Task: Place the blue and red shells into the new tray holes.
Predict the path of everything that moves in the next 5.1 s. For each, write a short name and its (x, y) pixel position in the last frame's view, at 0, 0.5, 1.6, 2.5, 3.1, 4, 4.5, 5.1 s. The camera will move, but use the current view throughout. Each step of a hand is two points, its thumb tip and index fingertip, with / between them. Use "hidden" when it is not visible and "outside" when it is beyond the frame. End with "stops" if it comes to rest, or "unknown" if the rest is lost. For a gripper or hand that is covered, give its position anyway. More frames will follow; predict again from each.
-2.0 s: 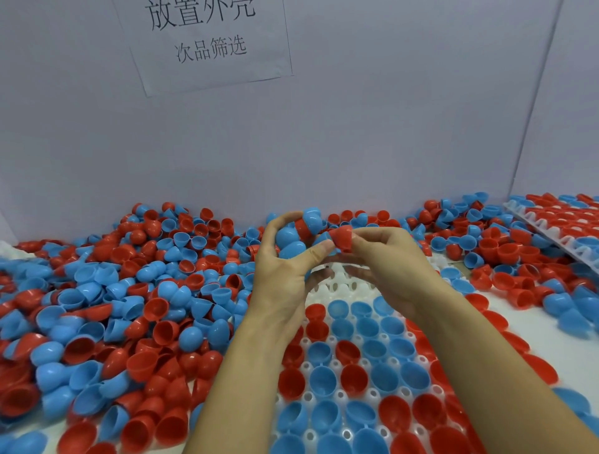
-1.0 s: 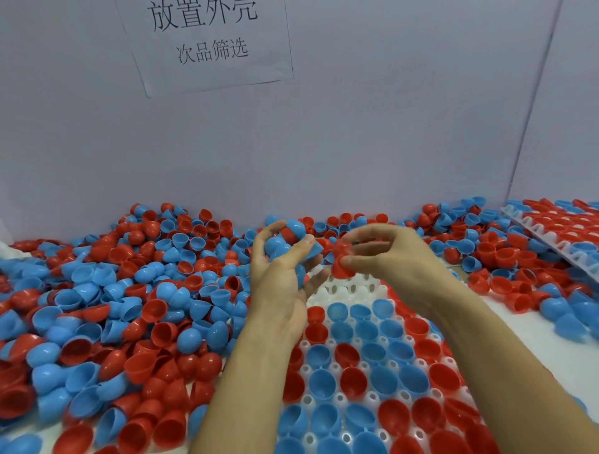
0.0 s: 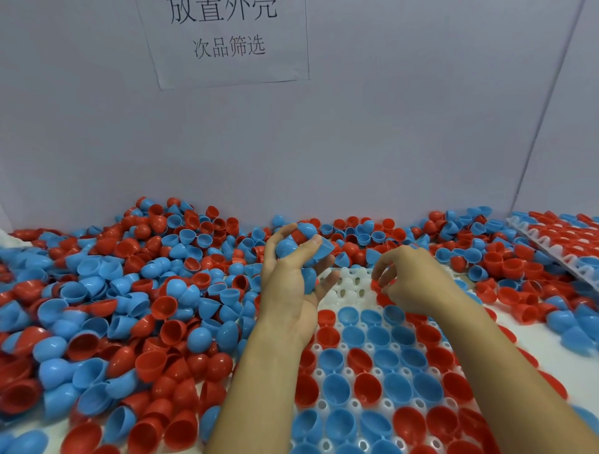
handful of blue and red shells: (302, 249) (314, 250) (308, 255) (316, 255) (323, 257) (280, 248) (249, 247) (244, 251)
blue shell pair: hidden hidden (346, 250) (371, 244) (414, 212) (362, 286) (364, 297) (364, 297)
left hand: (322, 235)/(304, 219) (335, 241)/(319, 219) (324, 246)/(313, 226) (331, 245)/(321, 224) (335, 247)/(327, 227) (291, 236)/(277, 220) (259, 234)/(245, 219) (259, 243)/(244, 226)
right hand: (392, 291)/(369, 279) (361, 243)/(350, 239) (350, 257)/(344, 248) (374, 247)/(369, 235) (423, 216)/(408, 210) (364, 283)/(351, 263) (326, 270)/(324, 264) (315, 254)/(301, 261)

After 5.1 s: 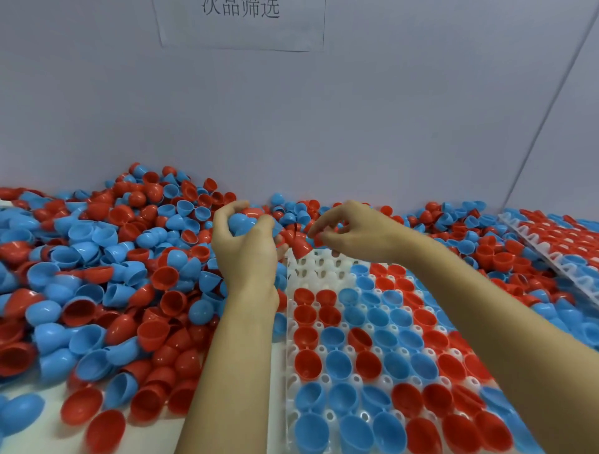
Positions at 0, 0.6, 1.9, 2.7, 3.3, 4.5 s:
handful of blue and red shells: (251, 226) (277, 265) (266, 243) (285, 248) stops
red shell pair: (298, 243) (276, 236) (342, 274) stops
left hand: (267, 218)/(253, 199) (277, 227)/(272, 224) (276, 238)/(266, 221) (294, 238)/(285, 219) stops
right hand: (320, 234)/(305, 240) (295, 229)/(296, 219) (345, 269)/(340, 268) outside outside/(456, 439) (432, 453)/(422, 440)

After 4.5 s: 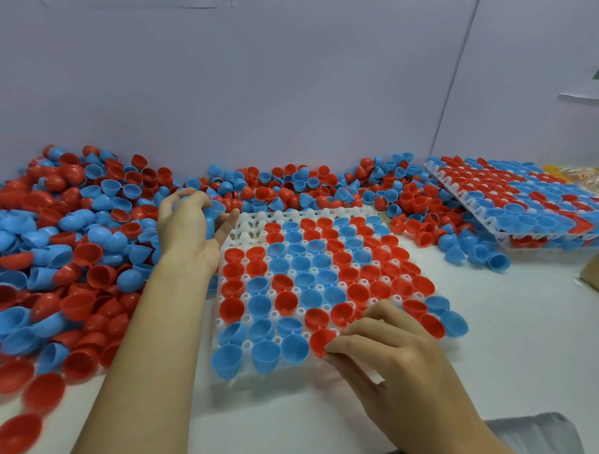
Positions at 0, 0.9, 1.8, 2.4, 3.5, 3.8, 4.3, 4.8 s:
handful of blue and red shells: (204, 213) (208, 214) (227, 207) (222, 199) (210, 197) (213, 197) (234, 204) (230, 204)
single blue shell: hidden hidden (232, 203) (237, 195) (280, 179) outside hidden hidden
red shell pair: hidden hidden (222, 184) (226, 176) (208, 183) (212, 185) (243, 180) (264, 161)
left hand: (215, 203)/(200, 184) (215, 203)/(200, 185) (235, 191)/(228, 180) (236, 193)/(230, 170) (227, 196)/(216, 175) (231, 195)/(219, 176) (255, 185)/(264, 176) (245, 175)/(245, 177)
right hand: (323, 355)/(320, 349) (420, 360)/(405, 330) (299, 195)/(283, 179) (233, 199)/(239, 191) (269, 184)/(280, 133) (270, 178)/(279, 119) (255, 188)/(249, 168) (283, 152)/(273, 168)

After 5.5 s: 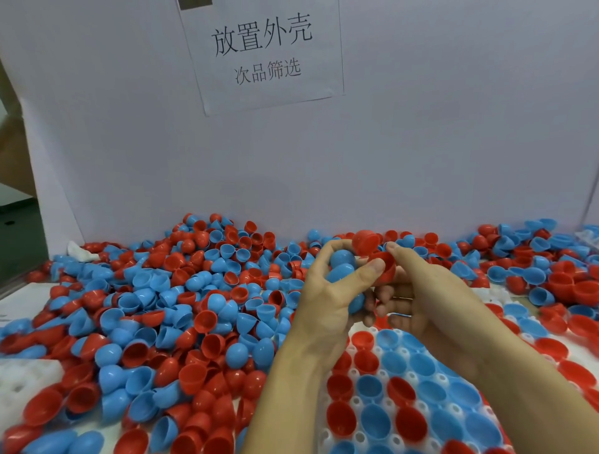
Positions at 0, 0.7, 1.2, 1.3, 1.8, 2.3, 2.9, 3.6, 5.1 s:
handful of blue and red shells: (344, 276) (347, 287) (304, 288) (300, 288) (315, 283) (346, 289) (349, 294) (296, 275) hidden
red shell pair: (374, 255) (377, 282) (358, 296) (357, 309) (362, 323) stops
blue shell pair: hidden hidden hidden hidden (311, 269) (351, 275) (363, 270) (335, 308) (340, 326)
left hand: (388, 261)/(375, 253) (396, 307)/(366, 284) (301, 233)/(310, 259) (295, 235)/(307, 258) (306, 261)/(320, 259) (364, 254)/(362, 256) (359, 265)/(356, 249) (283, 258)/(294, 262) (350, 276)/(354, 258)
right hand: (381, 242)/(357, 285) (373, 299)/(373, 288) (361, 289)/(350, 287) (362, 297)/(355, 299) (354, 278)/(345, 272) (363, 269)/(355, 254) (367, 271)/(370, 259) (337, 302)/(335, 294) (354, 270)/(349, 259)

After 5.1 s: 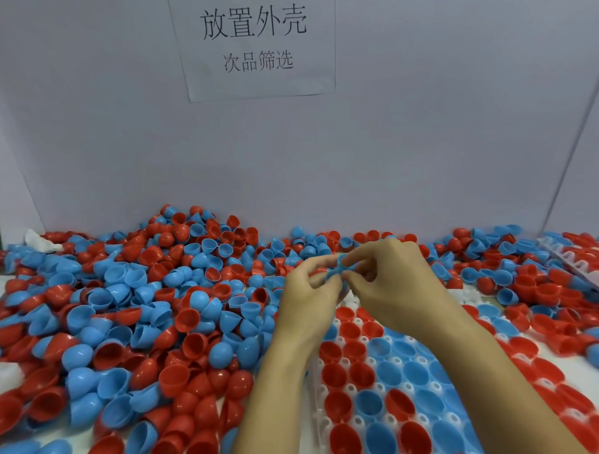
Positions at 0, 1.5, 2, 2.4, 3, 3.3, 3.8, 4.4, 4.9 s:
blue shell pair: (338, 270) (474, 291) stops
large handful of blue and red shells: hidden hidden hidden hidden hidden hidden (336, 258) (334, 259) (332, 242)
left hand: (339, 275)/(344, 257) (326, 278)/(335, 273) (341, 286)/(357, 283) (429, 260)/(402, 220) (385, 250)/(380, 229) (384, 263)/(352, 240) (355, 271)/(345, 241) (341, 261)/(343, 253) (325, 234)/(332, 228)
right hand: (344, 270)/(338, 258) (466, 262)/(451, 246) (508, 219)/(506, 205) (519, 234)/(517, 222) (498, 247)/(501, 239) (490, 252)/(490, 240) (479, 257)/(478, 243) (589, 218)/(569, 198) (569, 224)/(562, 205)

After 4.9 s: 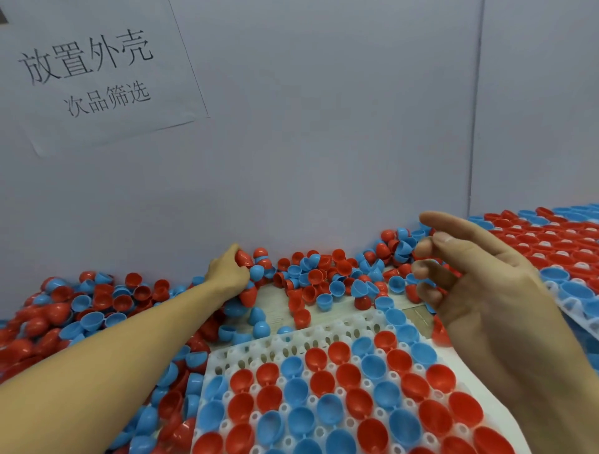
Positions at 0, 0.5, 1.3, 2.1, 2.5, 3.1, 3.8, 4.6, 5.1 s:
large handful of blue and red shells: (247, 279) (257, 297) (229, 275) (203, 327) (179, 375) (183, 370) (172, 379) (185, 376) (185, 380)
blue shell pair: hidden hidden hidden hidden hidden (207, 352) (180, 358) (189, 358) (232, 326)
left hand: (238, 272)/(245, 263) (288, 314)/(275, 274) (239, 254)/(229, 243) unknown
right hand: (431, 238)/(414, 220) (421, 244)/(402, 226) (415, 241)/(400, 224) unknown

